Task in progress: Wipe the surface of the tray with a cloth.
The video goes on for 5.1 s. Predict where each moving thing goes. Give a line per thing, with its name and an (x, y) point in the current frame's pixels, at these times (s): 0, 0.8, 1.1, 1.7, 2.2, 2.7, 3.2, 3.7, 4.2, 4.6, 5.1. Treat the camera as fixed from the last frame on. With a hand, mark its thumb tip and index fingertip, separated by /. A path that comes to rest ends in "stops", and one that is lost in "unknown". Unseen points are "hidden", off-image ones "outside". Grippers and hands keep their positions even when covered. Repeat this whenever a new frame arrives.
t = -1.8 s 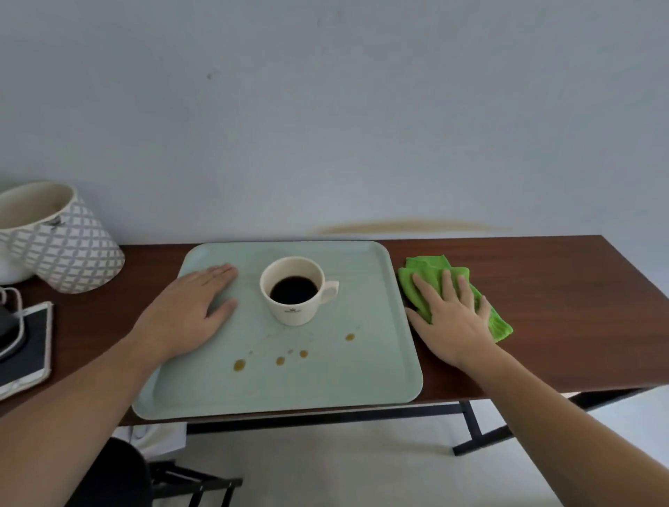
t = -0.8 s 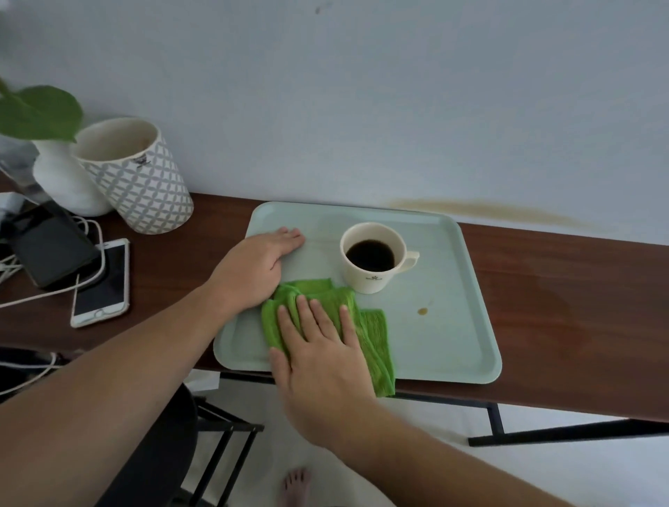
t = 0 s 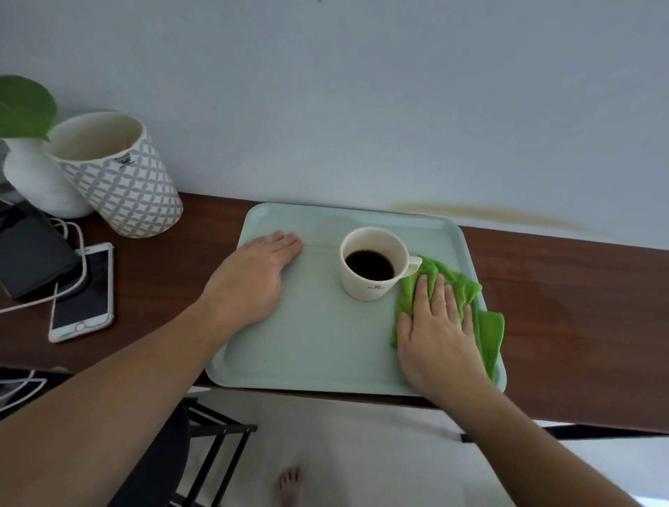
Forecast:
green cloth: (450, 312) (453, 337) (434, 286) (415, 250) (333, 329) (436, 267) (411, 295) (475, 303) (518, 290) (515, 284) (530, 299)
white cup of coffee: (373, 262) (373, 262) (363, 260) (343, 254) (343, 254) (343, 254) (331, 259) stops
left hand: (270, 266)/(299, 237) (268, 263)/(301, 235) (266, 263)/(301, 235) (267, 262)/(299, 233) (271, 261)/(300, 233) (274, 263)/(302, 234) (285, 260)/(303, 234) (286, 261)/(301, 235) (284, 261)/(300, 235) (277, 262)/(302, 237) (240, 283)/(227, 293)
right hand: (409, 311)/(427, 276) (418, 346)/(418, 295) (395, 292)/(393, 252) (394, 260)/(384, 225) (305, 363)/(282, 319) (403, 273)/(396, 238) (373, 308)/(364, 267) (455, 328)/(445, 290) (489, 288)/(484, 258) (494, 299)/(489, 256) (460, 323)/(486, 330)

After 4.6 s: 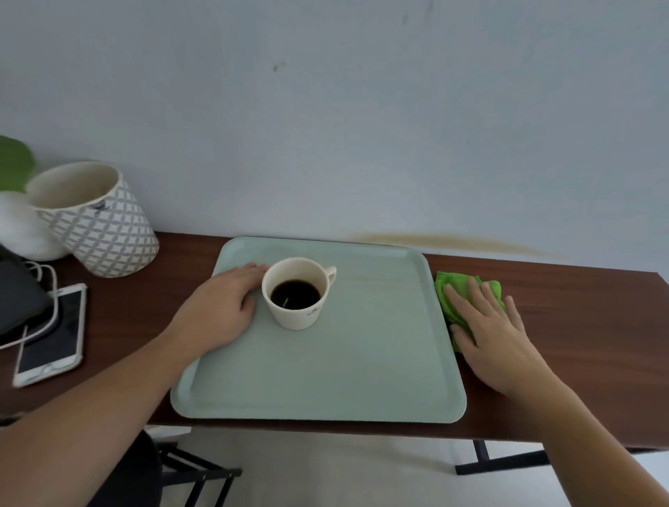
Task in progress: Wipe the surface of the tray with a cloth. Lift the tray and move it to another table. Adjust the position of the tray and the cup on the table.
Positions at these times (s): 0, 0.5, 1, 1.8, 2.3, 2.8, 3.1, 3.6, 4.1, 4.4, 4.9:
green cloth: (473, 307) (482, 321) (482, 321) hidden hidden hidden hidden hidden hidden hidden hidden
pale green tray: (321, 327) (320, 329) (316, 331) (666, 473) outside outside outside outside outside outside outside
white cup of coffee: (296, 293) (296, 293) (295, 289) (614, 391) outside outside outside outside outside outside outside
left hand: (249, 296)/(274, 271) (211, 318)/(198, 328) (200, 314)/(190, 332) (493, 378)/(480, 392) outside outside outside outside outside outside outside
right hand: (456, 323)/(449, 282) (423, 348)/(448, 354) (435, 346)/(460, 365) outside outside outside unknown

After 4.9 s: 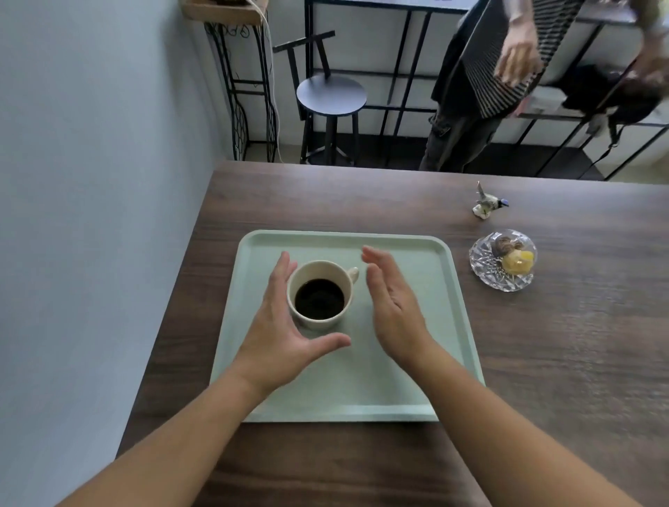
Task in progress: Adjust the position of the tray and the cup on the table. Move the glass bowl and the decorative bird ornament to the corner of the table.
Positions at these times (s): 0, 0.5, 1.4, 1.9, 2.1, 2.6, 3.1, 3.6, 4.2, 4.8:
pale green tray: (345, 321) (345, 321) (343, 325) (338, 329) (341, 336) stops
white cup of coffee: (320, 295) (348, 303) (355, 312) stops
glass bowl with fruit: (503, 260) (503, 260) (503, 260) (503, 260) (503, 260) (500, 254) (497, 253) (482, 228) (305, 193) (303, 194)
small bird ornament: (487, 203) (487, 203) (487, 203) (487, 203) (487, 203) (487, 203) (492, 204) (386, 170) (233, 189) (246, 183)
left hand: (352, 341)/(291, 252) (374, 338)/(337, 271) (258, 319)/(239, 286) (238, 325)/(238, 293) (276, 287)/(269, 249) (464, 205)/(459, 172) (494, 219)/(506, 193) (393, 180)/(396, 167) (242, 196)/(240, 178) (236, 206)/(204, 175)
right hand: (370, 268)/(358, 253) (383, 264)/(353, 282) (449, 327)/(470, 302) (446, 347)/(473, 319) (464, 310)/(526, 290) (466, 263)/(519, 228) (473, 262)/(521, 231) (453, 240)/(501, 204) (295, 218)/(303, 168) (344, 210)/(372, 166)

